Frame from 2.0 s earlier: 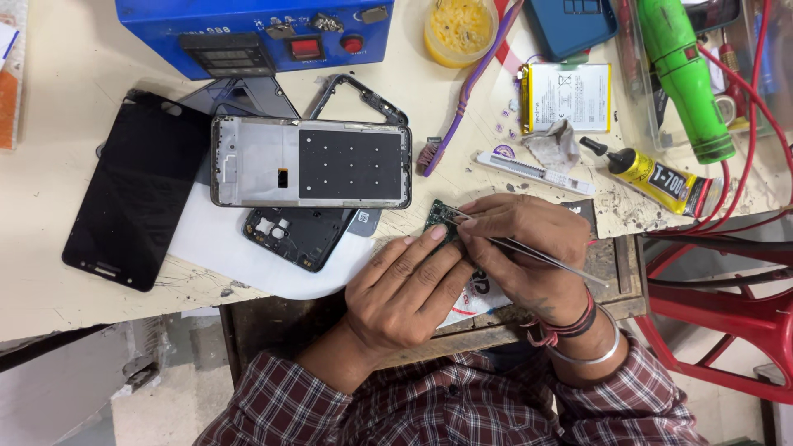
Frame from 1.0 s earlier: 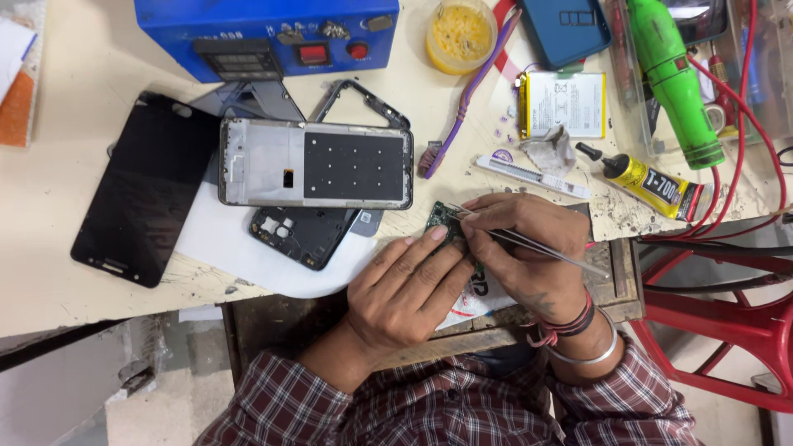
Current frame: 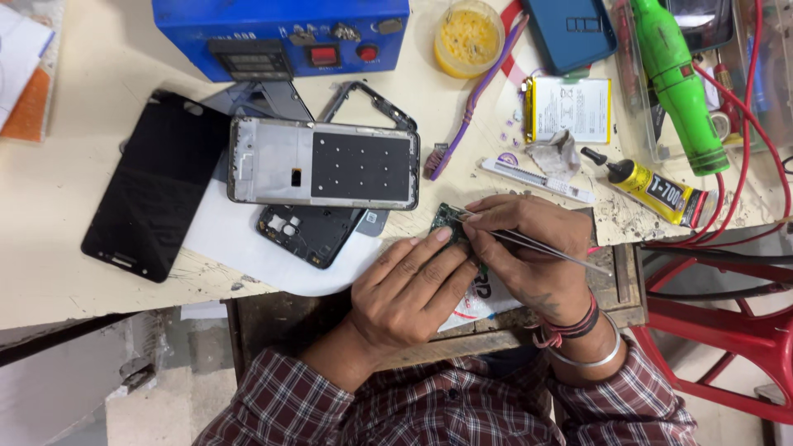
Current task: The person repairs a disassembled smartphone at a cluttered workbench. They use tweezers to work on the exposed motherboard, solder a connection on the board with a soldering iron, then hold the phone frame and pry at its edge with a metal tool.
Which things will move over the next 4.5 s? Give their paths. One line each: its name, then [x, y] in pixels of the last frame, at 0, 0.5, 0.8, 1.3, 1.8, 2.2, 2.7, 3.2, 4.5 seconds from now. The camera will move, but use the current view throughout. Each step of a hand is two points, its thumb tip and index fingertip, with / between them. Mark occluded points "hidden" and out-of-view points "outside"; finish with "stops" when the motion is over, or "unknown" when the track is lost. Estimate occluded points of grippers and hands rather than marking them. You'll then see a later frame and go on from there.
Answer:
metal tweezers: [529, 243] [534, 243] [535, 242] [536, 238] [534, 247] [534, 246] [530, 244] [531, 243] [626, 229]
right hand: [470, 228]/[477, 223] [473, 228]/[480, 223] [474, 225]/[482, 221] [476, 224]/[481, 220] [473, 234]/[479, 225] [475, 227]/[481, 220] [470, 227]/[477, 220] [469, 230]/[474, 221] [567, 200]/[580, 196]

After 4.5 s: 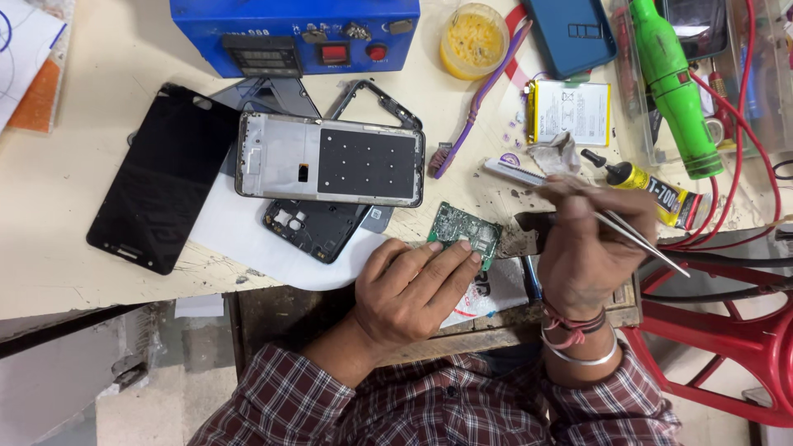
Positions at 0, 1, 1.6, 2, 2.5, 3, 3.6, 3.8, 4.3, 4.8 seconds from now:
metal tweezers: [623, 229] [549, 276] [559, 267] [556, 268] [559, 265] [560, 264] [565, 260] [564, 260] [567, 253] [569, 252]
right hand: [566, 201]/[579, 197] [501, 256]/[495, 240] [506, 239]/[500, 231] [503, 244]/[497, 236] [506, 242]/[498, 234] [506, 241]/[498, 233] [510, 240]/[503, 233] [509, 243]/[503, 235] [513, 235]/[505, 227] [514, 237]/[506, 229]

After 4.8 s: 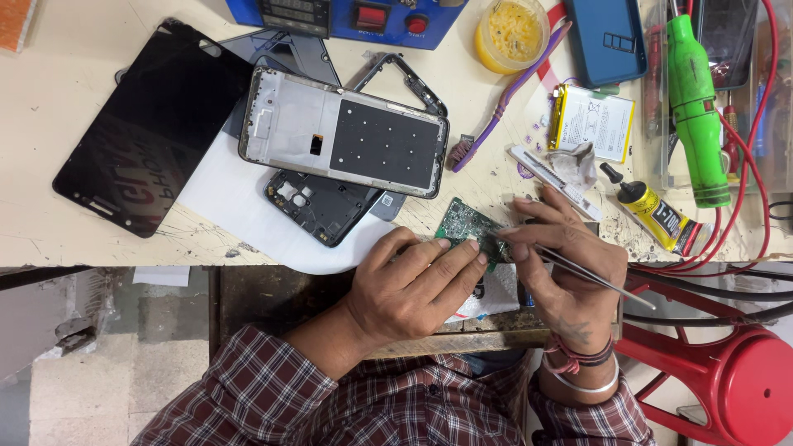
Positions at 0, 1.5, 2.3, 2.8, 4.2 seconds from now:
metal tweezers: [574, 266] [557, 271] [549, 266] [560, 363] [569, 275]
left hand: [467, 271]/[479, 256] [456, 268]/[466, 262] [445, 270]/[461, 260] [447, 270]/[465, 261] [466, 273]/[471, 259]
right hand: [519, 244]/[512, 235] [498, 249]/[495, 236] [495, 250]/[494, 237] [522, 302]/[520, 294] [495, 250]/[509, 248]

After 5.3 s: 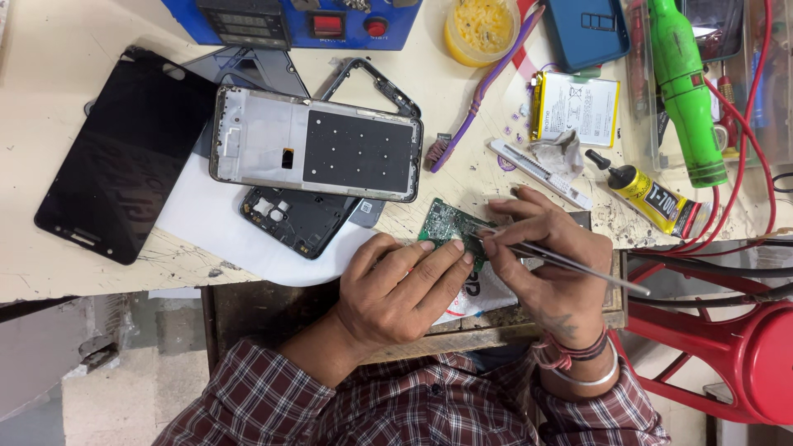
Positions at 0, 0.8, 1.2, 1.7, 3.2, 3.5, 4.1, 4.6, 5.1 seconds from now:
metal tweezers: [564, 260] [566, 254] [581, 309] [600, 283] [572, 255] [524, 223] [475, 187] stops
right hand: [487, 244]/[499, 236] [486, 238]/[499, 230] [519, 259]/[531, 263] [521, 251]/[541, 244] [554, 256]/[571, 223] [540, 245]/[545, 220] [529, 226]/[528, 208] outside outside

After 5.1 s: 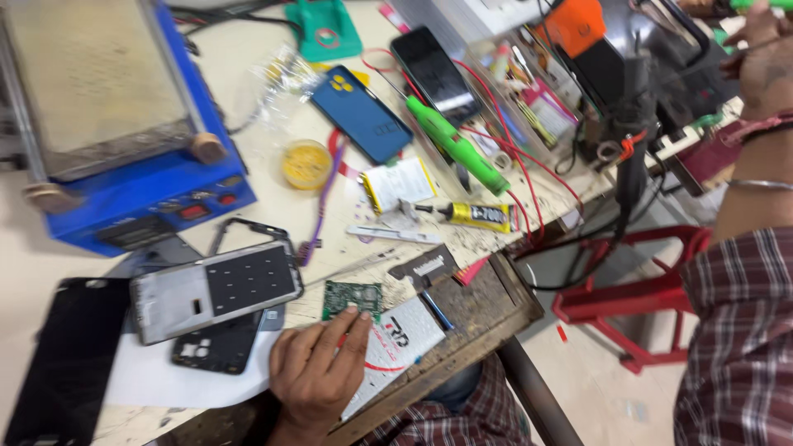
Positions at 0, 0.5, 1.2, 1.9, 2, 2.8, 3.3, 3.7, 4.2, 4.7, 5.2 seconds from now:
slim green soldering iron with black cord: [758, 4] [641, 115] [479, 270] [476, 270] [474, 269] [475, 265] [474, 263] [474, 264] [470, 263] stops
right hand: outside/[726, 16] [684, 141]/[684, 150] [477, 267]/[486, 260] [471, 265]/[481, 261] [470, 264]/[480, 259] [471, 261]/[482, 258] [471, 259]/[481, 256] [470, 258]/[481, 255] [470, 257]/[478, 253] [463, 261]/[472, 257] [464, 261]/[474, 257]

